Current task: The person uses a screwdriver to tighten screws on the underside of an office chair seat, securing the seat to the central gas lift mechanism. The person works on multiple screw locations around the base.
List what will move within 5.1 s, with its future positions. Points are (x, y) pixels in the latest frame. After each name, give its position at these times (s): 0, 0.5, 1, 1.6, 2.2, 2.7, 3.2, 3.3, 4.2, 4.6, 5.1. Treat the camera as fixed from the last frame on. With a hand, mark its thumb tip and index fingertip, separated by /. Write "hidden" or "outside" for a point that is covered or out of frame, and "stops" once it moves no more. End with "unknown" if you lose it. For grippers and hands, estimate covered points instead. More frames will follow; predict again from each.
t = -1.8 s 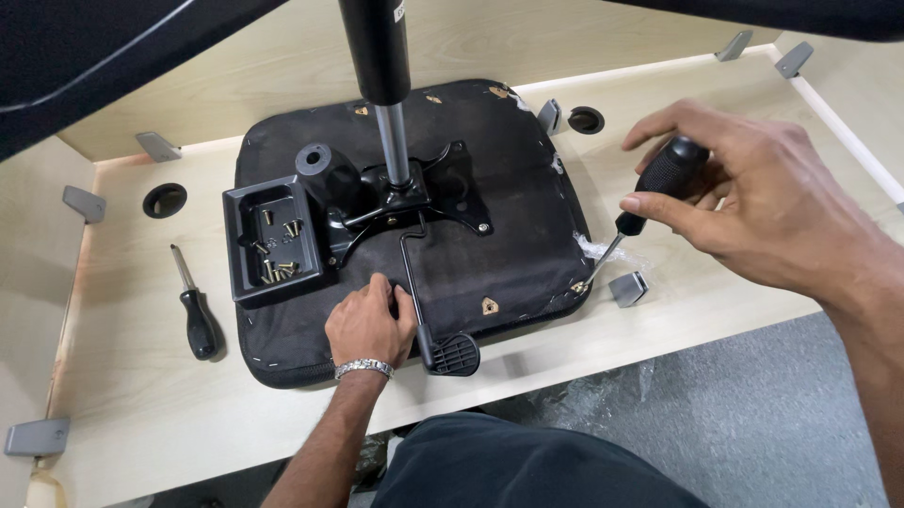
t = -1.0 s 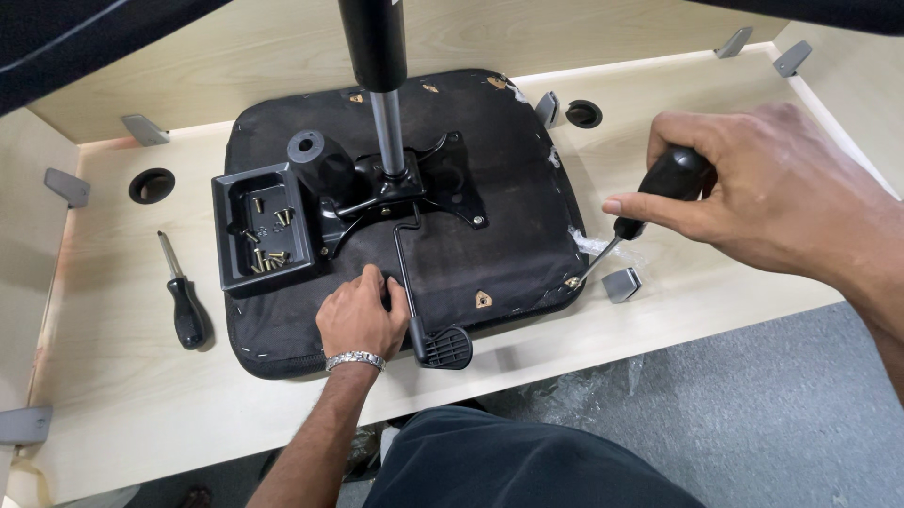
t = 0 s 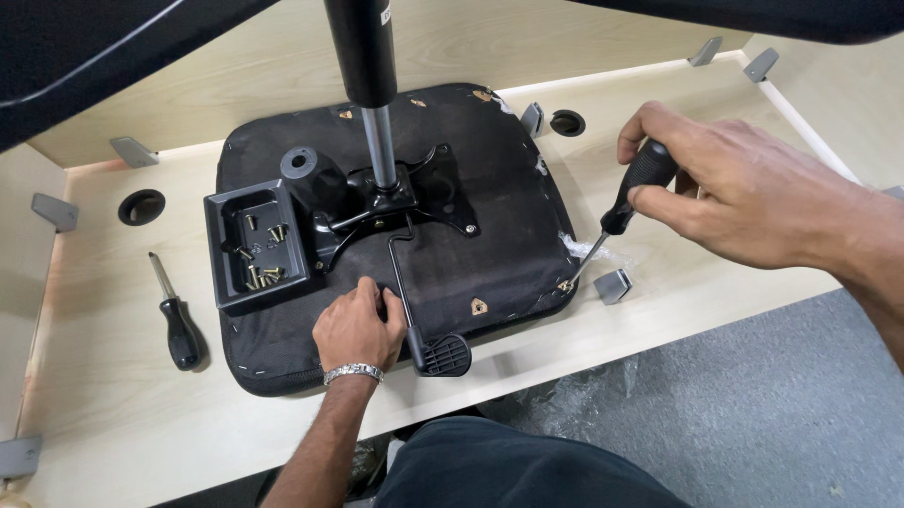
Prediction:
black-handled screwdriver: (623, 207) (636, 220) (625, 214) (633, 218) (627, 220) (633, 222) (614, 222) (618, 225) (619, 212) (628, 225) (631, 217)
right hand: (632, 194)/(636, 158) (634, 219)/(696, 208) (620, 176)/(605, 150) (636, 128)/(632, 190) (623, 168)/(668, 160) (672, 143)/(642, 173) (611, 184)/(640, 174) (610, 186)/(653, 181) (629, 166)/(659, 158) (608, 178)/(642, 181) (720, 140)/(649, 177)

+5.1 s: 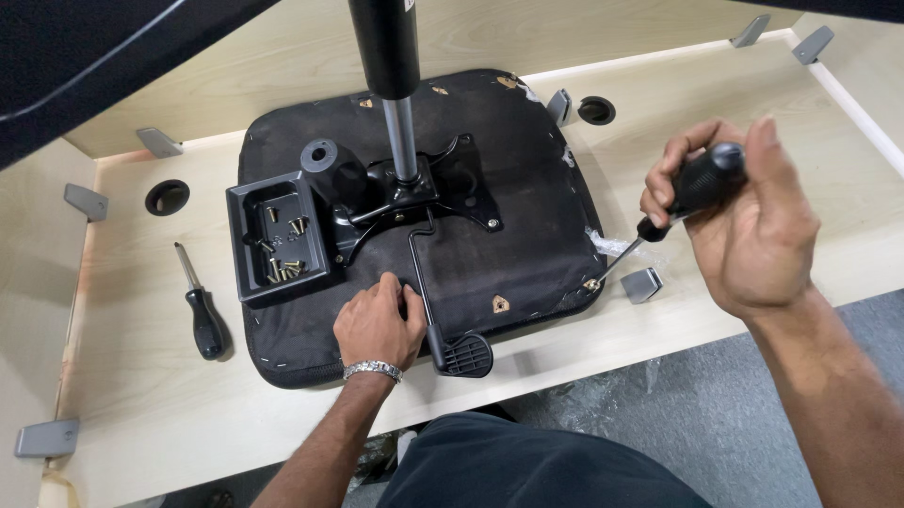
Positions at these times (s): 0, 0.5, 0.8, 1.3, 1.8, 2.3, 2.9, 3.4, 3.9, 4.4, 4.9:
black-handled screwdriver: (665, 216) (644, 218) (649, 215) (658, 221) (667, 220) (635, 217) (645, 215) (639, 206) (637, 206) stops
right hand: (771, 133)/(687, 173) (639, 172)/(682, 169) (639, 169)/(679, 153) (630, 168)/(655, 189) (685, 127)/(662, 187) (645, 172)/(658, 175) (624, 161)/(630, 148) (692, 130)/(636, 157) (614, 153)/(651, 139) (653, 221)/(635, 193) (596, 197)/(602, 148)

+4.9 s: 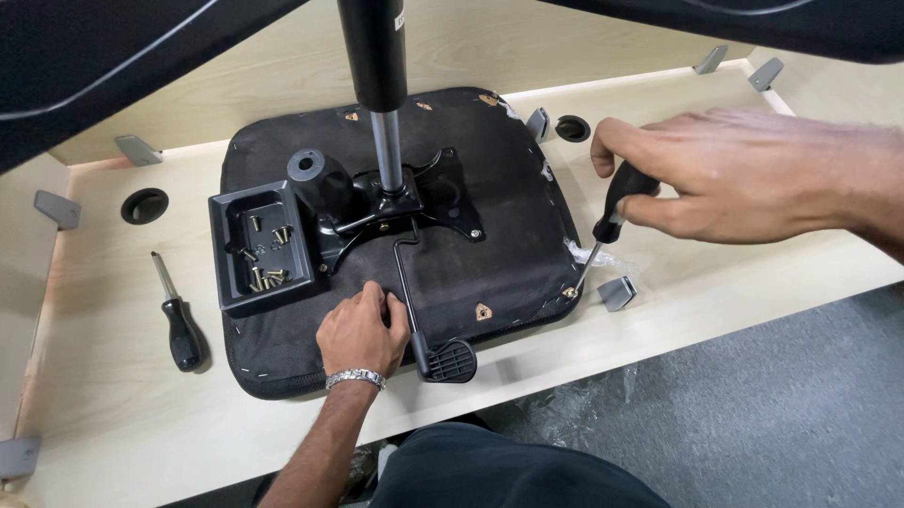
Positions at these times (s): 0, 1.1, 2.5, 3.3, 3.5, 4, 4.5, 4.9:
right hand: (581, 204)/(586, 159) (624, 228)/(640, 192) (627, 205)/(642, 164) (621, 211)/(652, 183) (592, 217)/(600, 190) (629, 213)/(647, 183) (610, 201)/(660, 186) (609, 189)/(651, 191)

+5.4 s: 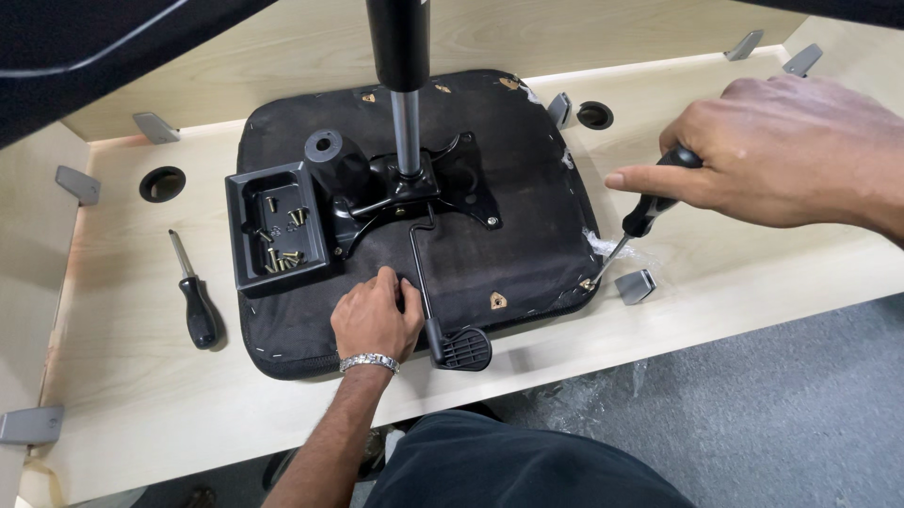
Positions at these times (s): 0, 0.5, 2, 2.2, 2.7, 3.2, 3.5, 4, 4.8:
black-handled screwdriver: (647, 210) (636, 209) (620, 211) (638, 210) (657, 219) (660, 218) (654, 223) (653, 213) (657, 208)
right hand: (642, 188)/(705, 194) (638, 189)/(670, 173) (599, 184)/(598, 177) (616, 185)/(653, 172) (645, 194)/(724, 203) (644, 197)/(731, 210) (651, 224)/(686, 163) (629, 210)/(704, 183) (639, 135)/(627, 128)

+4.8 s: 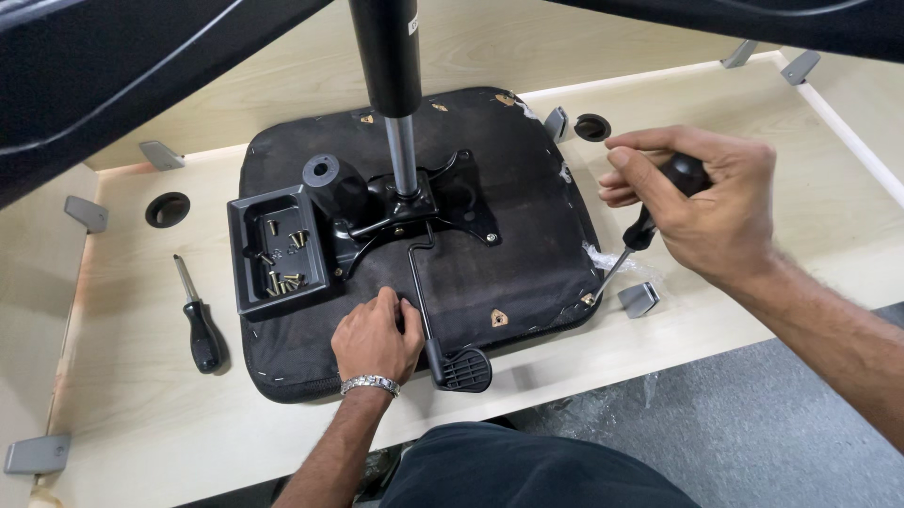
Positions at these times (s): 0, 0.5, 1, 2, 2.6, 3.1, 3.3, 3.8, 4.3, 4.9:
black-handled screwdriver: (647, 224) (663, 223) (642, 218) (699, 230) (682, 231) (646, 217) (647, 220) (644, 222) (625, 228) (602, 246)
left hand: (405, 306)/(396, 325) (406, 305)/(397, 323) (406, 304)/(397, 325) (550, 313)/(554, 252) (536, 317)/(540, 259) (487, 311)/(480, 283) (459, 307)/(448, 262) (407, 331)/(372, 275) (412, 363)/(390, 293) (411, 363)/(389, 294)
right hand: (625, 153)/(613, 146) (702, 135)/(671, 189) (634, 155)/(631, 127) (718, 208)/(736, 200) (658, 220)/(661, 175) (669, 200)/(669, 194) (642, 195)/(650, 180) (646, 220)/(639, 192) (629, 221)/(616, 190) (592, 246)/(599, 221)

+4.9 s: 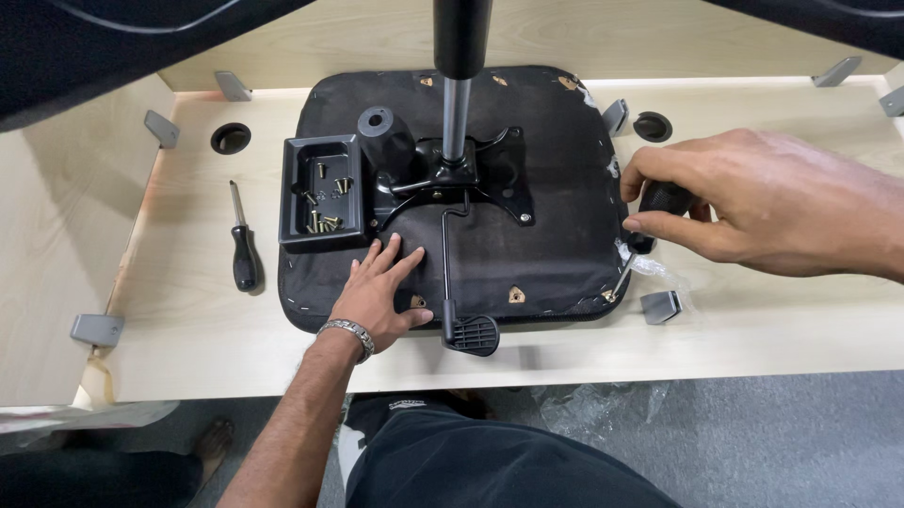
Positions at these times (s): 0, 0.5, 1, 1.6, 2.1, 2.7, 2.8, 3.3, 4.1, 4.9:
black-handled screwdriver: (646, 233) (654, 230) (636, 221) (694, 221) (671, 230) (683, 227) (680, 227) (685, 220) (667, 209) (650, 235)
right hand: (636, 230)/(648, 208) (649, 242)/(646, 208) (631, 230)/(628, 211) (678, 216)/(721, 184) (655, 247)/(675, 191) (701, 240)/(713, 188) (699, 232)/(729, 202) (696, 183)/(703, 176) (688, 168)/(677, 163) (666, 249)/(674, 215)

